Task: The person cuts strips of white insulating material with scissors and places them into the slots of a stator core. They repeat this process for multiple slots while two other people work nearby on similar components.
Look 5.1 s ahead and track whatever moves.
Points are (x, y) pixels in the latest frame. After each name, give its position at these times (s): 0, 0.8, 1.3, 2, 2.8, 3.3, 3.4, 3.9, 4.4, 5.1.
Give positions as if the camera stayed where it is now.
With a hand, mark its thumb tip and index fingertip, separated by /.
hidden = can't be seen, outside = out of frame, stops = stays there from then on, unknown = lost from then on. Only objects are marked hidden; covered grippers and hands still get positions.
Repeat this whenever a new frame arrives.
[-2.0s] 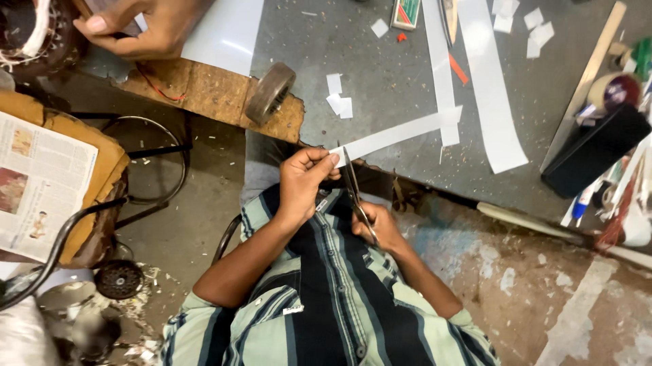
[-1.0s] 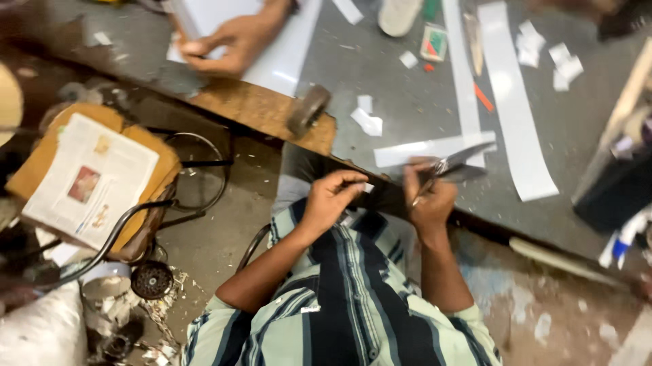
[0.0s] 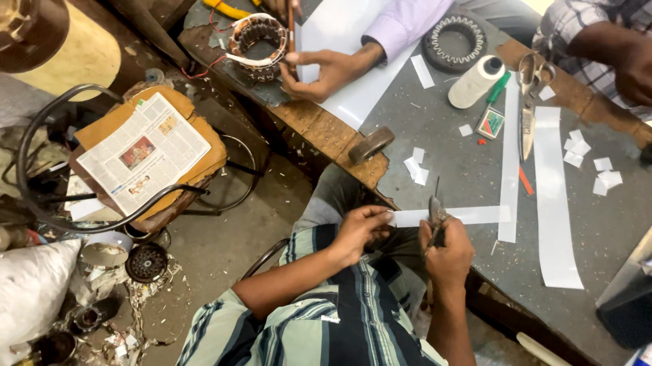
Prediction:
large metal scissors: (436, 216) (466, 260) (405, 266) (414, 255) (423, 229) (410, 273) (408, 268) (401, 262) (470, 236) (434, 227)
white insulating strip: (450, 216) (453, 217) (463, 222) (481, 212) (447, 210) (458, 214) (457, 219) (456, 214) (472, 211) (442, 218)
small white insulation square: (393, 219) (396, 216) (409, 220) (412, 206) (398, 219) (405, 216) (406, 219) (404, 219) (405, 220) (397, 222)
left hand: (388, 216)/(391, 215) (392, 217)/(392, 211) (403, 219)/(403, 215) (405, 207)/(406, 196) (391, 221)/(392, 219) (397, 217)/(397, 213) (400, 219)/(399, 215) (399, 219)/(398, 216) (401, 217)/(403, 207) (392, 223)/(394, 221)
right hand: (422, 223)/(436, 223) (418, 254)/(426, 256) (388, 294)/(397, 287) (394, 276)/(400, 281) (411, 235)/(421, 231) (392, 299)/(399, 292) (394, 297)/(397, 289) (389, 287)/(394, 291) (437, 231)/(444, 232) (416, 231)/(426, 230)

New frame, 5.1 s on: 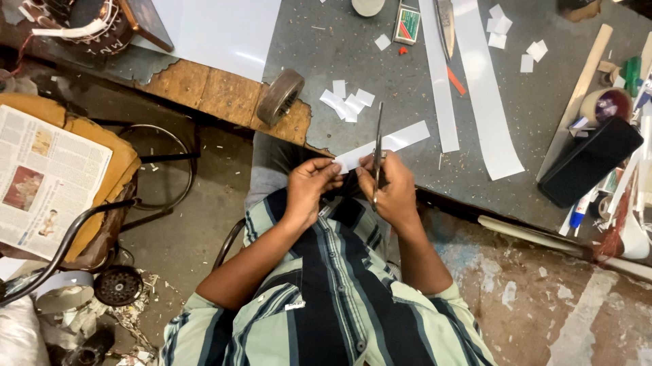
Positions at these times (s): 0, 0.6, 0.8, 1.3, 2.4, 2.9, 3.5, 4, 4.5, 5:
large metal scissors: (377, 161) (370, 208) (360, 198) (363, 196) (382, 206) (358, 201) (364, 194) (373, 184) (370, 184) (367, 182)
white insulating strip: (383, 146) (384, 137) (391, 143) (396, 133) (381, 143) (381, 150) (353, 100) (353, 100) (403, 146) (397, 137)
small white insulation square: (341, 165) (340, 155) (346, 160) (346, 159) (340, 158) (344, 162) (350, 153) (346, 147) hidden hidden
left hand: (336, 167)/(338, 164) (334, 158)/(333, 155) (341, 162)/(340, 159) (341, 158)/(340, 155) (335, 161)/(335, 156) (340, 164)/(339, 160) (343, 155)/(344, 150) (342, 150)/(340, 136) (360, 148)/(355, 146) (357, 155)/(355, 155)
right hand: (359, 170)/(370, 166) (356, 232)/(364, 224) (353, 233)/(360, 222) (355, 226)/(364, 226) (361, 226)/(370, 222) (351, 233)/(356, 222) (349, 221)/(358, 217) (354, 215)/(363, 211) (353, 217)/(361, 214) (353, 214)/(359, 215)

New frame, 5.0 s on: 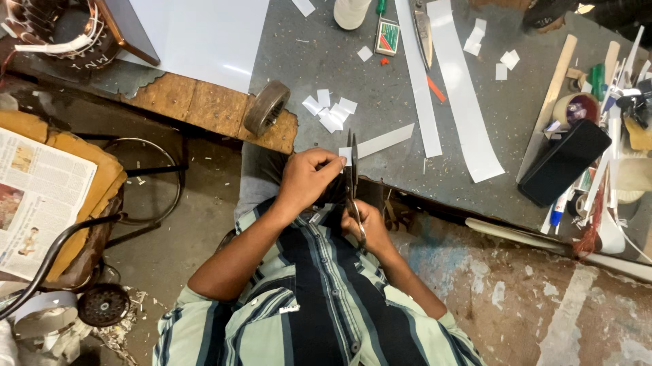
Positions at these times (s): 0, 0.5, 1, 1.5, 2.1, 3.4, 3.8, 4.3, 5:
large metal scissors: (352, 189) (392, 171) (377, 163) (389, 149) (381, 210) (394, 136) (376, 168) (364, 205) (350, 202)
white insulating strip: (379, 143) (382, 145) (359, 164) (359, 164) (367, 160) (371, 135) (356, 167) (362, 162) (373, 133)
small white insulation square: (345, 156) (340, 143) stops
left hand: (341, 161)/(339, 162) (324, 141)/(324, 125) (326, 177)/(330, 174) (330, 181)/(332, 177) (329, 175)/(331, 167) (337, 178)/(338, 169) (332, 180)/(333, 177) (329, 173)/(329, 169) (332, 168)/(332, 162)
right hand: (341, 220)/(346, 221) (360, 191)/(364, 192) (361, 174)/(370, 169) (365, 166)/(372, 167) (368, 226)/(363, 225) (379, 150)/(387, 147) (363, 179)/(371, 173) (356, 235)/(352, 221) (345, 232)/(351, 235)

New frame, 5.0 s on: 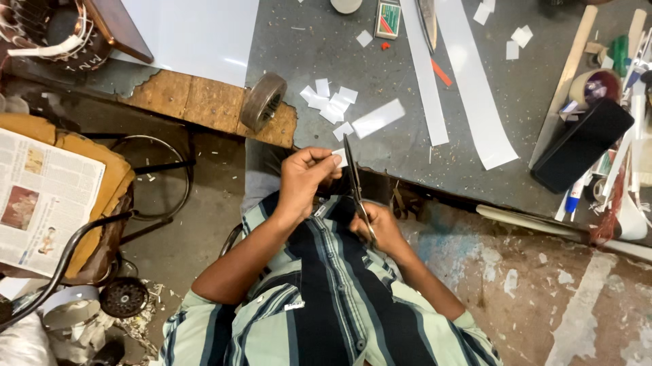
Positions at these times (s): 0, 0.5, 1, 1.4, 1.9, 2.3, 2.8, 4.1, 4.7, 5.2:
large metal scissors: (356, 190) (401, 87) (361, 157) (370, 159) (364, 199) (358, 200) (367, 198) (382, 195) (358, 202) (394, 174)
white insulating strip: (378, 118) (378, 112) (361, 163) (359, 161) (356, 149) (364, 155) (377, 129) (355, 158) (354, 157) (382, 119)
small white insulation square: (340, 158) (347, 169) (349, 171) (346, 170) (334, 159) (341, 163) (338, 157) (340, 164) (340, 165) (336, 147)
left hand: (335, 156)/(335, 150) (343, 167)/(347, 161) (340, 173)/(343, 171) (340, 174)/(343, 170) (328, 163)/(328, 159) (336, 165)/(335, 163) (332, 160)/(331, 150) (335, 166)/(335, 164) (336, 166)/(335, 165) (331, 154)/(317, 123)
right hand: (350, 221)/(357, 224) (381, 119)/(392, 114) (353, 176)/(365, 174) (356, 176)/(365, 171) (358, 232)/(356, 216) (350, 235)/(356, 227) (353, 225)/(361, 227) (369, 229)/(365, 218) (350, 231)/(358, 234) (365, 192)/(370, 192)

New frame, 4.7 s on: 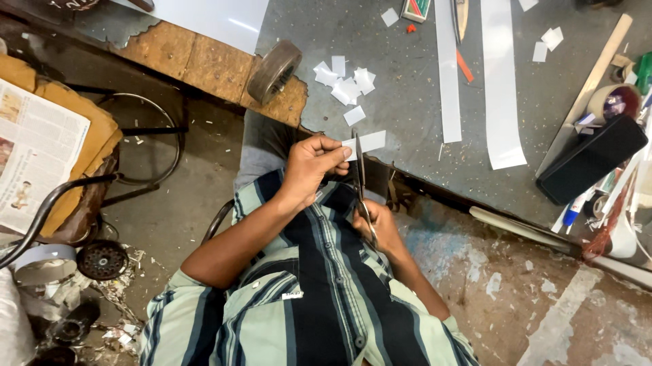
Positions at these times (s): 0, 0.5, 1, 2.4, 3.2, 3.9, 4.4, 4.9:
large metal scissors: (362, 190) (406, 164) (369, 144) (365, 184) (409, 38) (405, 123) (370, 186) (367, 180)
white insulating strip: (366, 143) (400, 105) (355, 145) (397, 74) (379, 116) (363, 153) (362, 140) (362, 134)
small white insulation square: (349, 149) (348, 131) (347, 149) (350, 141) (364, 167) (359, 156) (360, 141) (360, 135)
left hand: (345, 151)/(344, 149) (342, 137)/(330, 103) (341, 154)/(344, 153) (344, 143)/(344, 132) (357, 162)/(362, 152) (351, 156)/(353, 148) (352, 143)/(350, 138) (357, 135)/(355, 132)
right hand: (351, 219)/(359, 223) (374, 181)/(378, 180) (358, 156)/(368, 149) (355, 215)/(365, 216) (404, 76)/(415, 71) (373, 156)/(378, 150) (362, 223)/(357, 207) (357, 212)/(363, 210)

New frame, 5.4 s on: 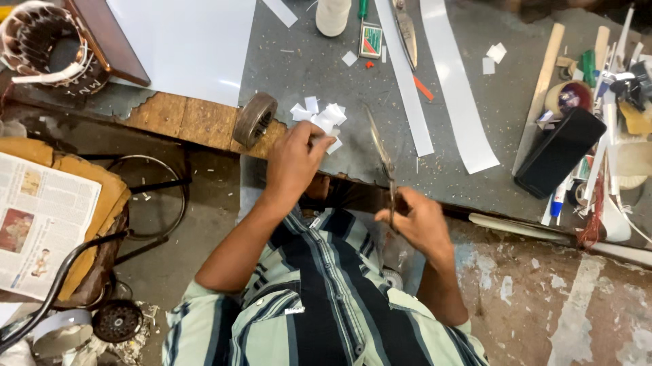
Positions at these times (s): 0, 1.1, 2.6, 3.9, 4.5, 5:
large metal scissors: (388, 171) (424, 138) stops
dark metal stator core: (255, 119) (255, 119) (307, 121) (304, 130) (295, 113) (325, 117)
left hand: (329, 138)/(320, 134) (337, 188)/(344, 176) (292, 143)/(279, 111) (308, 151)/(285, 121) (287, 133)/(265, 95) outside
right hand: (378, 214)/(390, 203) (359, 177)/(359, 171) (330, 131)/(330, 123) (303, 171)/(309, 148) (344, 141)/(350, 124) (361, 144)/(371, 127)

